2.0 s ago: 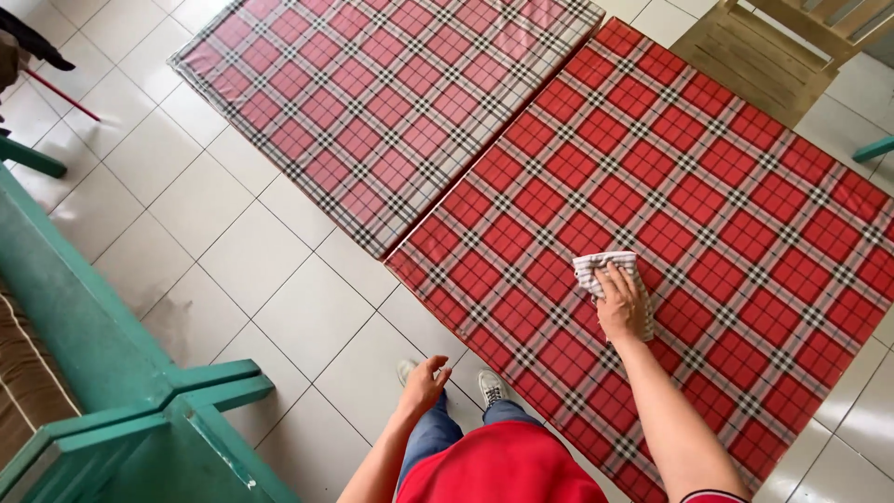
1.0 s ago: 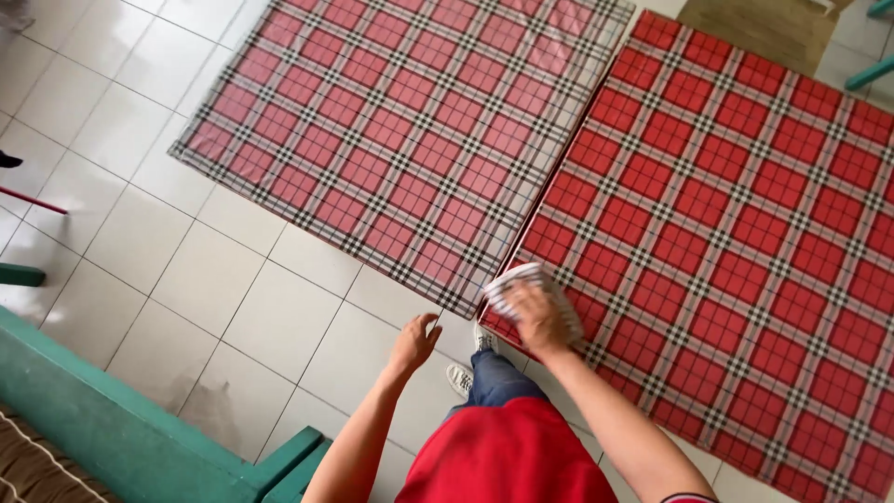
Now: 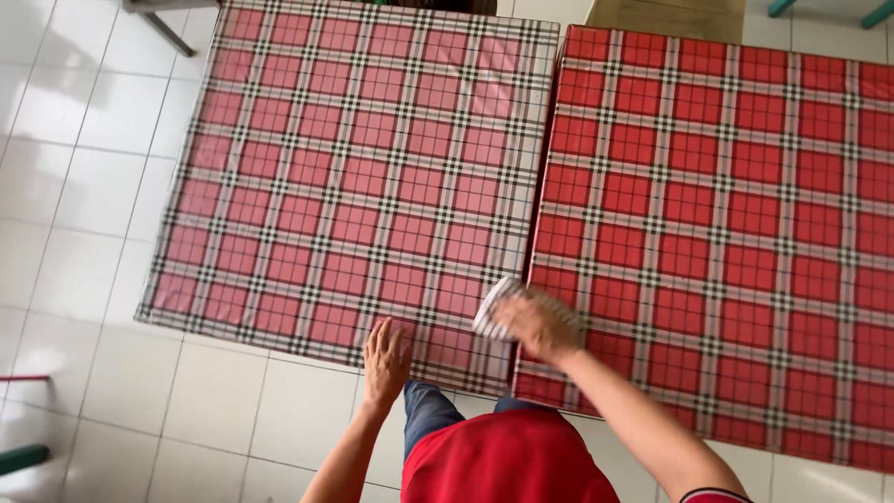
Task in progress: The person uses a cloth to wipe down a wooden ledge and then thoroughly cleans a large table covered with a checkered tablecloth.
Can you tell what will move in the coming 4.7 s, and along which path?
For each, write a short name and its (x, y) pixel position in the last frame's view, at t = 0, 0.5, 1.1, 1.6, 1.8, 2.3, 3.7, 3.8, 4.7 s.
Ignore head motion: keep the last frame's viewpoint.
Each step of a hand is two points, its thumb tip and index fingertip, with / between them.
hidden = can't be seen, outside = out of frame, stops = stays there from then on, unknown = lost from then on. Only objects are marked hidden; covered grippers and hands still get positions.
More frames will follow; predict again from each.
striped wiping cloth: (520, 310) (453, 305) (468, 325) (522, 349) (482, 339) (426, 320) (390, 309) (433, 329) (389, 321)
left hand: (408, 346)/(404, 329) (344, 326)/(322, 291) (344, 323)/(325, 289) (339, 318)/(327, 280) (324, 295)/(316, 256) (296, 269)/(298, 236) stops
right hand: (511, 324)/(494, 316) (439, 325)/(431, 305) (452, 331)/(450, 311) (511, 357)/(516, 337) (463, 342)/(471, 320) (416, 324)/(411, 305) (383, 315)/(373, 303) (418, 336)/(426, 310) (374, 328)/(377, 306)

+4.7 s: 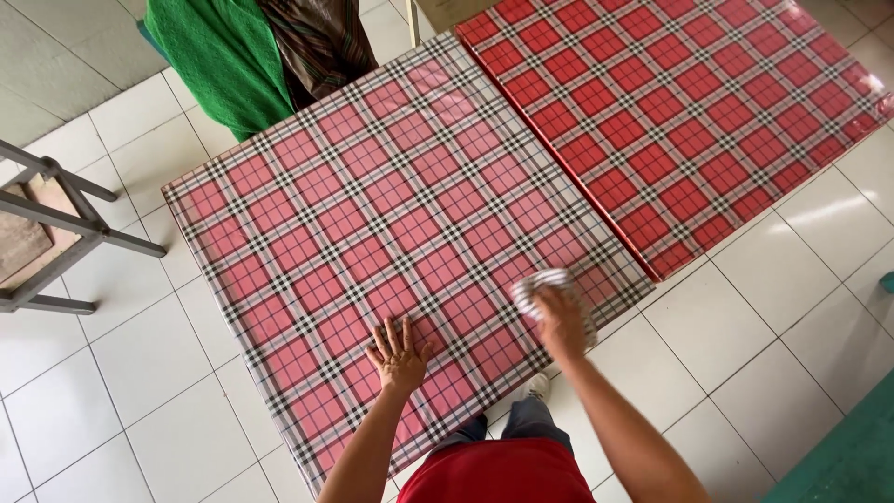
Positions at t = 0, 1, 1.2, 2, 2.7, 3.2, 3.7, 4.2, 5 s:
striped wiping cloth: (552, 300) (583, 304) (583, 306) (625, 230) (699, 172) (772, 131) (734, 131) (757, 119) (799, 75)
left hand: (432, 342)/(405, 318) (599, 333)/(584, 300) (601, 327)/(585, 299) (639, 232)/(623, 222) (720, 200)/(700, 164) (788, 157)/(784, 126) (750, 148)/(742, 125) (766, 134)/(762, 115) (800, 93)/(805, 60)
right hand: (543, 318)/(533, 298) (613, 310)/(602, 296) (661, 338)/(654, 326) (742, 318)/(728, 310) (822, 214)/(817, 198) (831, 156)/(821, 137) (878, 167)/(863, 152) outside (890, 101)/(876, 84)

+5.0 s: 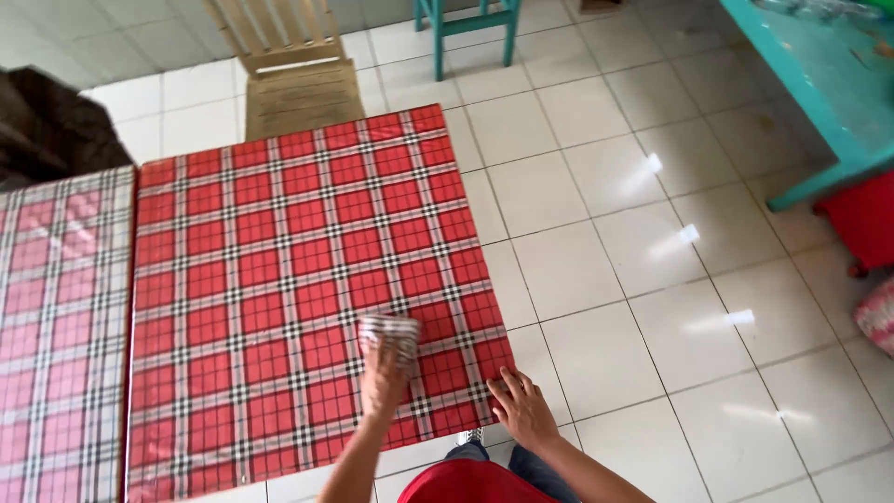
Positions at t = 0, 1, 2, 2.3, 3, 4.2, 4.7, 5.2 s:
striped wiping cloth: (390, 342) (366, 342) (370, 317) (415, 296) (384, 254) (372, 195) (406, 147) (344, 154)
left hand: (397, 360)/(390, 331) (391, 354)/(374, 341) (392, 322)/(371, 313) (436, 305)/(422, 290) (402, 258)/(385, 246) (394, 199)/(379, 189) (422, 150)/(416, 141) (365, 152)/(349, 148)
right hand: (494, 407)/(488, 380) (489, 307)/(470, 290) (499, 281)/(479, 281) (459, 213)/(442, 211) (431, 158)/(411, 153) (421, 131)/(407, 137) (377, 119)/(358, 121) (383, 95)/(368, 102)

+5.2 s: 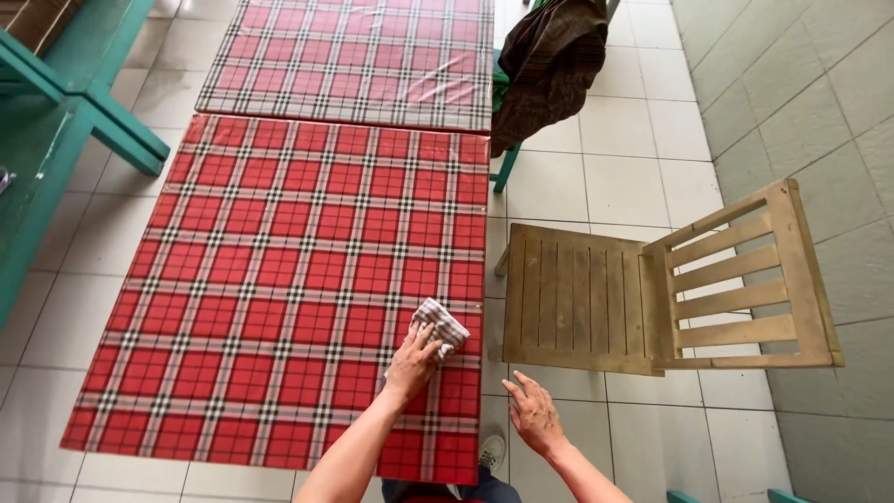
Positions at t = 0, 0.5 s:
striped wiping cloth: (436, 333) (452, 389)
left hand: (436, 358)/(442, 340) (446, 415)/(461, 400)
right hand: (513, 405)/(504, 381) (485, 415)/(478, 387)

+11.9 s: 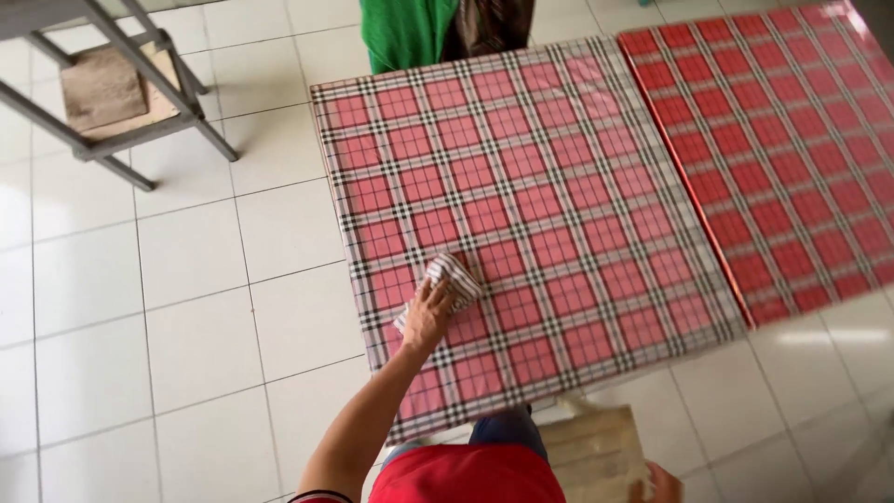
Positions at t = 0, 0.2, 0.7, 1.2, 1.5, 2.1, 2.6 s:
striped wiping cloth: (444, 286) (483, 287) (549, 287) (526, 265) (547, 301) (561, 273) (642, 228)
left hand: (444, 309)/(458, 293) (480, 304)/(497, 287) (533, 317)/(565, 302) (536, 295)/(532, 273) (550, 320)/(554, 307) (539, 272)/(530, 252) (526, 279)/(522, 266)
right hand: (631, 455)/(641, 434) (603, 360)/(599, 340) (579, 291)/(568, 276) (547, 289)/(533, 255) (560, 334)/(550, 294) (578, 295)/(571, 281) (632, 239)/(636, 219)

